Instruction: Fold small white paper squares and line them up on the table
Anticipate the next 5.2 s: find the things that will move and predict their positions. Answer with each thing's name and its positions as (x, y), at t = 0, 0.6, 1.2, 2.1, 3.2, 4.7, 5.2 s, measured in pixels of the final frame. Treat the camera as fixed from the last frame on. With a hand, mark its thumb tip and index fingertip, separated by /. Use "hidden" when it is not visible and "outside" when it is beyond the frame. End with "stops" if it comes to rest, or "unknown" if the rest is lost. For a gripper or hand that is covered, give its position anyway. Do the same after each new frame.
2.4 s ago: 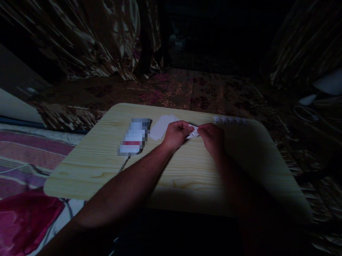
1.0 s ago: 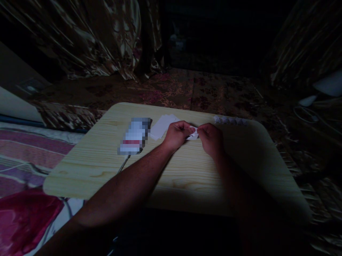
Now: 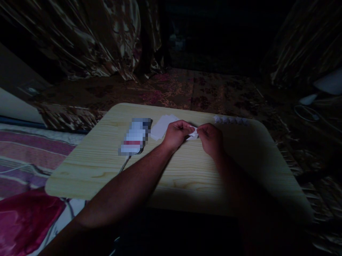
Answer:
left hand: (197, 129)/(192, 129) (194, 128)/(191, 128) (197, 129)/(194, 129) (196, 127)/(193, 131) (195, 128)/(193, 130) (192, 126)/(187, 125) (191, 125)/(188, 126)

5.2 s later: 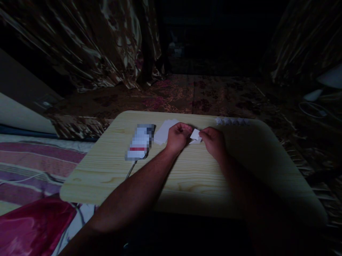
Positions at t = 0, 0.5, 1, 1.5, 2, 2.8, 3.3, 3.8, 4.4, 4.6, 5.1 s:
small folded white paper: (196, 135) (196, 135) (194, 128) (197, 131) (198, 132) (197, 133) (195, 135) (192, 137) (193, 135) stops
left hand: (193, 128)/(190, 130) (194, 128)/(194, 128) (192, 126)/(190, 129) (196, 129)/(191, 132) (197, 131)/(193, 134) (196, 130)/(192, 135) (195, 128)/(192, 133) (195, 128)/(192, 133) (196, 133)/(195, 127) (195, 133)/(194, 128) (197, 135)/(195, 129)
right hand: (199, 133)/(200, 136) (200, 132)/(200, 136) (195, 135)/(197, 137) (198, 132)/(199, 139) (199, 134)/(200, 138) (199, 132)/(199, 126) (198, 135)/(197, 131) (196, 137)/(194, 133) (197, 134)/(195, 132) (197, 136)/(196, 133) (199, 134)/(197, 134)

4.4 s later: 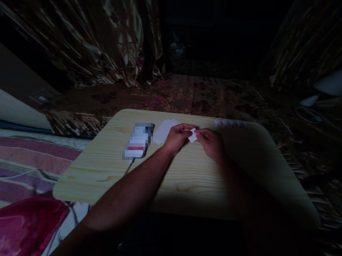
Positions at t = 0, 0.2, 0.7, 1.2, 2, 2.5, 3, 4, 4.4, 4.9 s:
left hand: (195, 133)/(194, 128) (194, 134)/(193, 128) (196, 136)/(194, 129) (196, 138)/(196, 129) (196, 138)/(195, 131) (197, 139)/(195, 132) (198, 139)/(197, 133) stops
right hand: (196, 135)/(194, 133) (196, 136)/(195, 134) (198, 135)/(196, 135) (199, 133)/(198, 133) (198, 135)/(198, 136) (199, 135)/(199, 136) (200, 133)/(200, 135) (200, 132)/(200, 134) (200, 133)/(202, 131) (201, 132)/(203, 130)

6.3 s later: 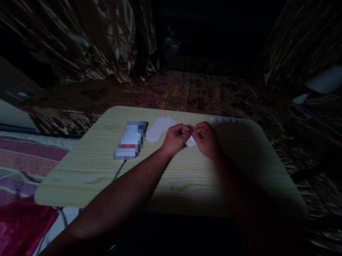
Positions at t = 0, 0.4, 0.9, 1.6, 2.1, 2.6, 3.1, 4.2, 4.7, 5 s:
small folded white paper: (191, 140) (190, 139) (190, 137) (190, 137) (191, 140) (189, 136) (190, 137) (191, 141) (191, 132) (192, 130)
left hand: (193, 133)/(190, 134) (191, 131)/(189, 133) (190, 130)/(189, 132) (191, 130)/(189, 132) (192, 131)/(190, 133) (189, 127)/(186, 130) (190, 129)/(188, 132) (192, 134)/(189, 135) (189, 128)/(185, 130) (189, 130)/(186, 129)

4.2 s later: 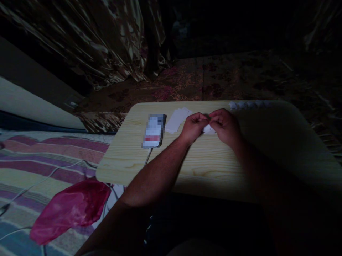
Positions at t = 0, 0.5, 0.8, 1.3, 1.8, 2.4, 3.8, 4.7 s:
small folded white paper: (209, 128) (209, 119) (210, 117) (210, 120) (206, 113) stops
left hand: (210, 121)/(207, 123) (206, 116)/(203, 117) (207, 117)/(203, 117) (212, 122)/(208, 118) (211, 118)/(204, 117) (214, 120)/(206, 118) (211, 119)/(208, 119) (211, 117)/(208, 118)
right hand: (210, 122)/(210, 120) (210, 119)/(212, 112) (212, 117)/(213, 114) (213, 117)/(216, 112) (211, 118)/(215, 116) (211, 118)/(214, 118) (212, 121)/(210, 122) (211, 117)/(211, 121)

